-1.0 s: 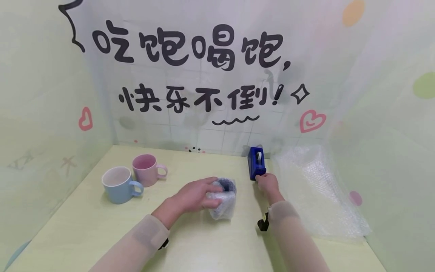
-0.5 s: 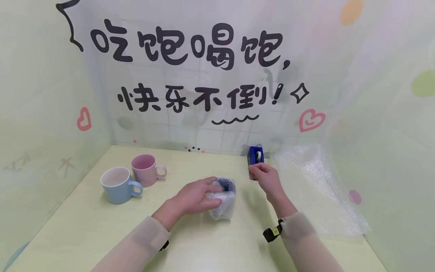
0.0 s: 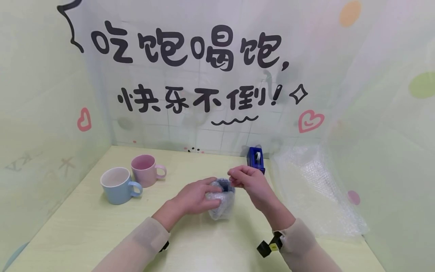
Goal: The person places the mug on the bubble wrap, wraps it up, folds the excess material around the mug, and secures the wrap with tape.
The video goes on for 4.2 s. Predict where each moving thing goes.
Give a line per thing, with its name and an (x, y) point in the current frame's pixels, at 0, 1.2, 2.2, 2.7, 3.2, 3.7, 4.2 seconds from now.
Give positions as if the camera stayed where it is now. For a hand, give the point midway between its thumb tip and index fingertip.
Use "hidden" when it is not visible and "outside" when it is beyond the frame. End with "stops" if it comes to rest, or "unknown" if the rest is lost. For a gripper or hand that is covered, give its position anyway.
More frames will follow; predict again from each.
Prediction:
piece of clear tape: (229, 178) (224, 185) (224, 186) hidden hidden hidden hidden
left hand: (214, 196) (218, 192) (219, 196) (220, 196) (219, 198) (220, 197) (210, 175)
right hand: (223, 173) (216, 170) (217, 175) (216, 179) (216, 181) (217, 180) (214, 208)

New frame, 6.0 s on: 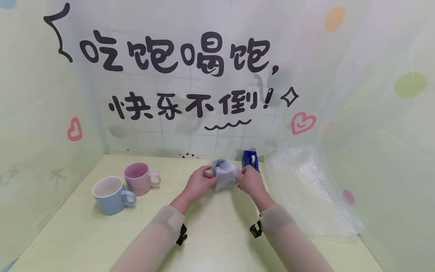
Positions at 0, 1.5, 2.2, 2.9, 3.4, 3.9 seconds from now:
dark mug in bubble wrap: (224, 175) (227, 160) stops
clear bubble wrap sheet: (311, 193) (311, 193) (311, 193) (310, 192) (309, 188) (240, 178)
left hand: (209, 172) (213, 170) (195, 195) (193, 200) (190, 195) (179, 172)
right hand: (234, 176) (232, 165) unknown

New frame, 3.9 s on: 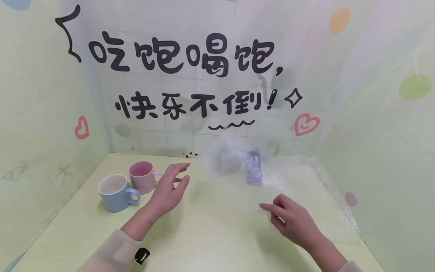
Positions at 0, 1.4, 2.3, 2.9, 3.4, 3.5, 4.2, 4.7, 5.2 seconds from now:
light blue mug: (115, 193) (115, 193) (115, 193) (115, 193) (114, 194) (114, 194) (114, 194) (106, 179) (176, 166)
clear bubble wrap sheet: (243, 178) (211, 221) stops
left hand: (184, 171) (178, 219) (178, 217) (139, 177) (106, 186) (108, 187) (110, 190) (100, 175) (172, 164)
right hand: (261, 208) (238, 216) unknown

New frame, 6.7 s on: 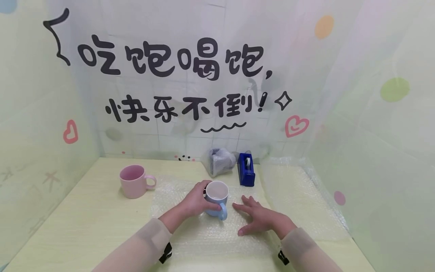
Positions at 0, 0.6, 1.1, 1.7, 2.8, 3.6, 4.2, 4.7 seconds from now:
left hand: (212, 196) (212, 198) (211, 199) (211, 198) (204, 194) (163, 184) (198, 180) (205, 195)

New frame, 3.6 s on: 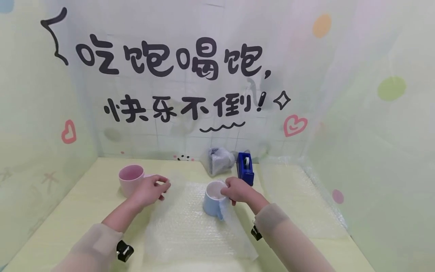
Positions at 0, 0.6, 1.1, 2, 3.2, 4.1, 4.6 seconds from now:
clear bubble wrap sheet: (200, 223) (210, 224) (213, 225) (217, 225) stops
left hand: (162, 184) (197, 179) (204, 194) (202, 196) (203, 197) (202, 199) (202, 201)
right hand: (220, 192) (220, 192) (222, 193) (217, 188) (216, 187) (212, 185) (208, 200)

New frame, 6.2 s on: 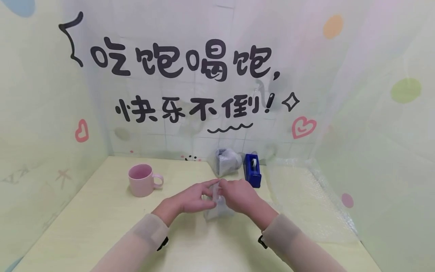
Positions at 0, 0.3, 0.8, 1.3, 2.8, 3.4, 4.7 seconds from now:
left hand: (209, 202) (210, 198) (209, 189) (211, 195) (215, 202) (211, 202) (211, 194)
right hand: (215, 191) (213, 189) (214, 200) (214, 199) (219, 199) (233, 193) (220, 202)

